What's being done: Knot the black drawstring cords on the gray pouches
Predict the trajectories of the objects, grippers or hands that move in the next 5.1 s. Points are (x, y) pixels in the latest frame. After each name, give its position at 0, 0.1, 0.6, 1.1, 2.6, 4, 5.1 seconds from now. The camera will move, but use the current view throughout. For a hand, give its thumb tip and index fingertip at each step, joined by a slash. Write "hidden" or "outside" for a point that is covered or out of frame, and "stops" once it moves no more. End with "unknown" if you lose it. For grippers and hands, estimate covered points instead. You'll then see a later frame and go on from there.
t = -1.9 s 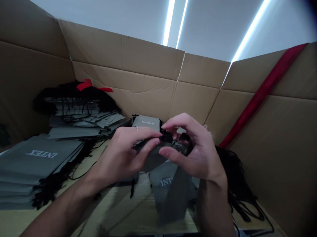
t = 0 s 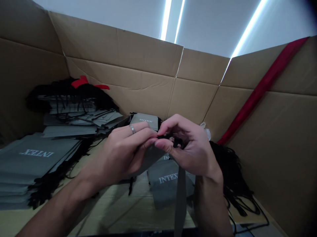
gray INTEX drawstring pouch: (146, 158) (146, 158) (142, 165) (135, 167) (137, 161) (139, 162) (141, 162)
gray INTEX drawstring pouch: (181, 196) (177, 196) (184, 192) (190, 191) (181, 190) (169, 188) (169, 191)
left hand: (151, 139)/(154, 145) (152, 139)/(156, 143) (153, 146)/(154, 158) (145, 129)/(146, 139) (148, 132)/(150, 142) (156, 132)/(161, 126) (164, 133)/(160, 132)
right hand: (150, 152)/(160, 139) (151, 147)/(159, 140) (155, 148)/(163, 142) (158, 142)/(164, 125) (154, 148)/(162, 121) (160, 126)/(159, 127) (157, 127)/(159, 131)

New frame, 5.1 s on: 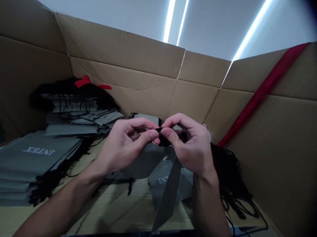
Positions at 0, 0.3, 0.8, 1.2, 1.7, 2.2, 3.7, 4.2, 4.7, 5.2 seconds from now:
gray INTEX drawstring pouch: (142, 161) (143, 159) (140, 160) (138, 162) (136, 172) (140, 176) (154, 171) (154, 166) (150, 163) (142, 172)
gray INTEX drawstring pouch: (169, 191) (160, 184) (168, 191) (179, 192) (173, 189) (177, 183) (169, 185) (175, 185) (168, 179) (167, 182)
left hand: (165, 134)/(162, 133) (160, 128)/(159, 130) (162, 138)/(162, 140) (155, 135)/(158, 143) (157, 137)/(156, 146) (158, 135)/(156, 146) (165, 138)/(166, 133) (160, 131)/(162, 134) (158, 135)/(165, 132) (156, 139)/(161, 137)
right hand: (159, 128)/(161, 132) (159, 128)/(161, 132) (161, 125)/(163, 132) (155, 137)/(162, 128) (148, 147)/(159, 136) (155, 136)/(161, 129) (158, 145)/(160, 148) (164, 132)/(172, 128) (166, 133)/(164, 132) (165, 137)/(163, 134)

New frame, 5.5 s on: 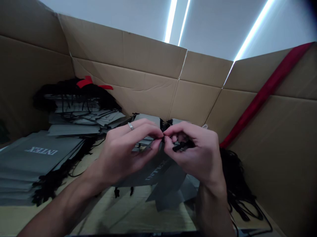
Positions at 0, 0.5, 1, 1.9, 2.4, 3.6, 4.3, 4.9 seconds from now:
gray INTEX drawstring pouch: (149, 171) (141, 180) (136, 188) (141, 174) (151, 174) (142, 196) (136, 196) (146, 180)
gray INTEX drawstring pouch: (168, 183) (166, 184) (170, 183) (169, 179) (194, 195) (192, 190) (189, 189) (179, 185)
left hand: (157, 138)/(162, 140) (155, 145)/(156, 150) (156, 139)/(155, 143) (160, 137)/(158, 131) (166, 132)/(163, 139) (161, 137)/(155, 148) (162, 136)/(162, 138) (158, 138)/(160, 142)
right hand: (167, 138)/(164, 137) (166, 141)/(162, 140) (162, 136)/(162, 135) (167, 133)/(165, 132) (175, 133)/(174, 123) (163, 153)/(169, 133) (167, 133)/(169, 136) (160, 131)/(163, 136)

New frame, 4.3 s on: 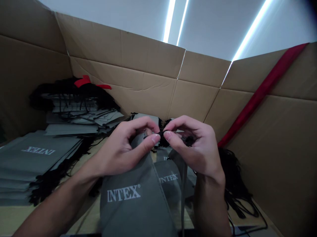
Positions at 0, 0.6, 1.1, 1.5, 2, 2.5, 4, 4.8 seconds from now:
gray INTEX drawstring pouch: (131, 194) (142, 178) (138, 175) (137, 176) (137, 176) (141, 171) (144, 167) (143, 164)
gray INTEX drawstring pouch: (184, 188) (174, 183) (163, 187) (166, 187) (167, 188) (157, 191) (169, 187) (173, 184)
left hand: (159, 136)/(159, 137) (154, 137)/(156, 141) (150, 136)/(149, 143) (149, 134)/(150, 137) (157, 137)/(157, 138) (155, 139)/(154, 147) (159, 138)/(157, 145) (159, 132)/(159, 136)
right hand: (163, 133)/(165, 135) (156, 130)/(159, 135) (151, 128)/(155, 134) (152, 125)/(155, 129) (152, 125)/(161, 133) (152, 122)/(159, 135) (157, 129)/(163, 134) (165, 114)/(167, 124)

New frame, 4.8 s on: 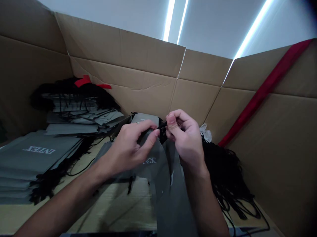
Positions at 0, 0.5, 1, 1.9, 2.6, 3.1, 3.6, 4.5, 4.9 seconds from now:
gray INTEX drawstring pouch: (141, 163) (138, 177) (135, 186) (124, 194) (147, 158) (150, 129) (146, 123) (127, 162) (105, 179)
gray INTEX drawstring pouch: (172, 184) (177, 183) (190, 201) (184, 188) (178, 180) (153, 185) (159, 178) (158, 180) (168, 169)
left hand: (158, 131)/(158, 135) (161, 136)/(156, 147) (161, 148)/(165, 155) (160, 138)/(156, 152) (151, 119)/(146, 130) (143, 114)/(143, 122) (142, 114)/(139, 117) (145, 118)/(144, 130) (147, 126)/(142, 137)
right hand: (163, 113)/(166, 124) (154, 135)/(159, 134) (164, 135)/(164, 138) (161, 137)/(161, 134) (163, 120)/(159, 119) (127, 146)/(142, 138) (151, 134)/(149, 133) (157, 125)/(161, 131) (153, 128)/(162, 126)

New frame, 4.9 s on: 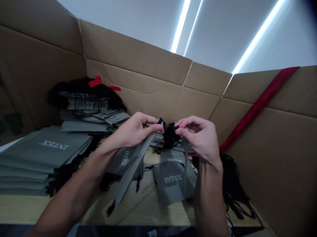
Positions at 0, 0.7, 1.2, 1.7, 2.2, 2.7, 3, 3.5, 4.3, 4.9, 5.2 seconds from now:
gray INTEX drawstring pouch: (131, 171) (121, 175) (127, 178) (128, 175) (127, 173) (131, 172) (141, 173) (144, 179) (127, 156) (122, 150) (123, 150)
gray INTEX drawstring pouch: (186, 165) (179, 167) (181, 167) (180, 167) (182, 173) (185, 175) (187, 173) (187, 173) (171, 166) (161, 164) (161, 164)
left hand: (166, 128)/(160, 138) (172, 142)/(164, 150) (172, 140)/(165, 148) (172, 139)/(167, 148) (170, 141)/(163, 150) (173, 144)/(158, 151) (174, 144)/(163, 152) (173, 139)/(168, 137) (157, 129)/(152, 130) (155, 122)/(149, 125) (157, 123)/(151, 125)
right hand: (172, 130)/(179, 129) (171, 134)/(169, 132) (172, 133)/(172, 131) (172, 133)/(171, 132) (171, 139)/(171, 134) (172, 139)/(172, 133) (173, 138)/(176, 133) (173, 138)/(177, 131) (160, 135)/(165, 127) (156, 135)/(160, 128) (157, 134)/(160, 128)

